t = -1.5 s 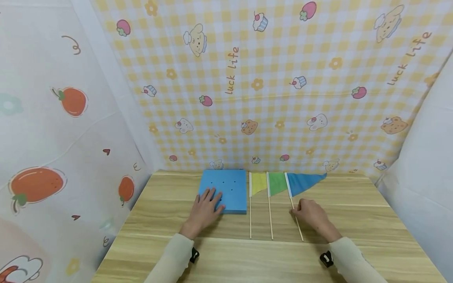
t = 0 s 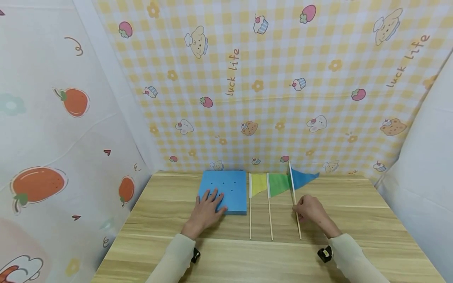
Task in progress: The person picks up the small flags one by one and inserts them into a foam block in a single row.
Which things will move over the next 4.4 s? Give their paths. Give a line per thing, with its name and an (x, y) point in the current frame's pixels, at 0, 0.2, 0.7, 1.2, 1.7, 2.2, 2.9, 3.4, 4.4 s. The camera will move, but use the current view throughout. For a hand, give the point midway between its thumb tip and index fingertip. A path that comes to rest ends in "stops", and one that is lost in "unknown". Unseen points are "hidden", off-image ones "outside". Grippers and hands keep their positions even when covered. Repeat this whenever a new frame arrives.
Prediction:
small blue pennant flag: (296, 183) (296, 177) (293, 169) (291, 148) (282, 144) (271, 143) (252, 139) (242, 142) (223, 142)
right hand: (296, 212) (296, 209) (293, 197) (286, 188) (276, 182) (265, 176) (247, 168) (235, 165) (218, 162)

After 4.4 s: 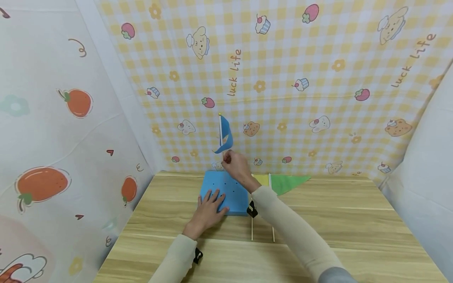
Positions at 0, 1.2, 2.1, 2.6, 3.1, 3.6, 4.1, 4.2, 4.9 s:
small blue pennant flag: (225, 142) (207, 147) (210, 152) stops
right hand: (220, 162) (206, 164) (208, 169) (208, 171) (207, 170) (209, 169) (223, 164) (227, 163) (258, 172)

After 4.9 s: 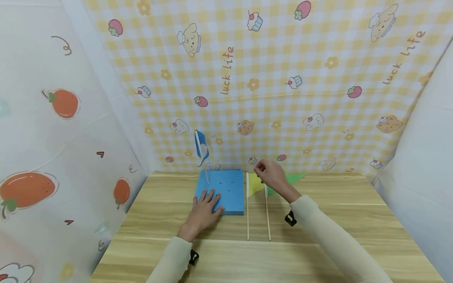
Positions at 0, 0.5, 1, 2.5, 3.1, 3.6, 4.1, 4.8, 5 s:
small green pennant flag: (270, 192) (270, 192) (270, 192) (271, 188) (272, 184) (272, 176) (272, 167) (265, 154) (261, 150)
right hand: (252, 171) (263, 189) (266, 207) (269, 214) (270, 210) (272, 202) (272, 194) (262, 181) (258, 177)

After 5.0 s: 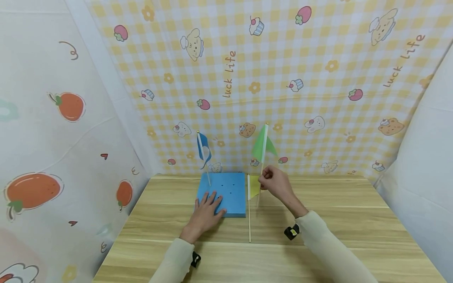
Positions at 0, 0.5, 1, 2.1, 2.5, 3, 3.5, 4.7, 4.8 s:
small green pennant flag: (263, 151) (253, 143) (244, 140) (228, 139) (225, 138) (222, 139) (220, 142) (220, 148) (220, 149)
right hand: (260, 179) (250, 173) (240, 169) (226, 163) (223, 161) (220, 161) (217, 163) (216, 168) (217, 169)

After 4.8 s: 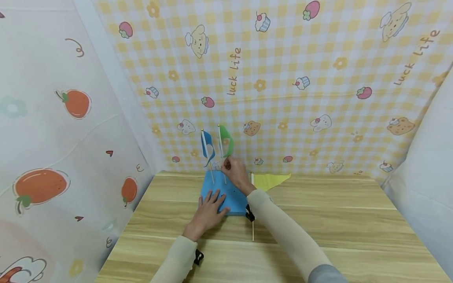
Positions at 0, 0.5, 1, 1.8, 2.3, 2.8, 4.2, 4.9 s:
small yellow pennant flag: (265, 182) (265, 182) (265, 182) (265, 182) (265, 182) (265, 182) (259, 196) (264, 195)
right hand: (220, 167) (221, 169) (221, 169) (230, 170) (241, 179) (252, 188) (252, 215) (257, 217)

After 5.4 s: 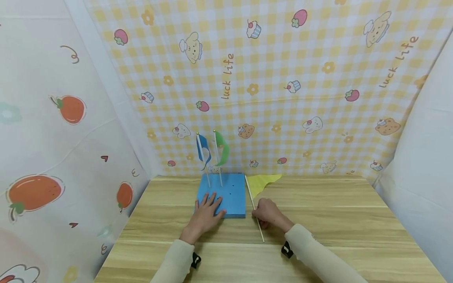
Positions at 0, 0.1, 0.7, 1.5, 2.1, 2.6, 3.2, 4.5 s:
small yellow pennant flag: (254, 189) (254, 189) (256, 187) (255, 176) (254, 169) (260, 149) (258, 153) (250, 137)
right hand: (255, 219) (255, 219) (255, 218) (256, 207) (254, 201) (254, 194) (253, 184) (248, 167)

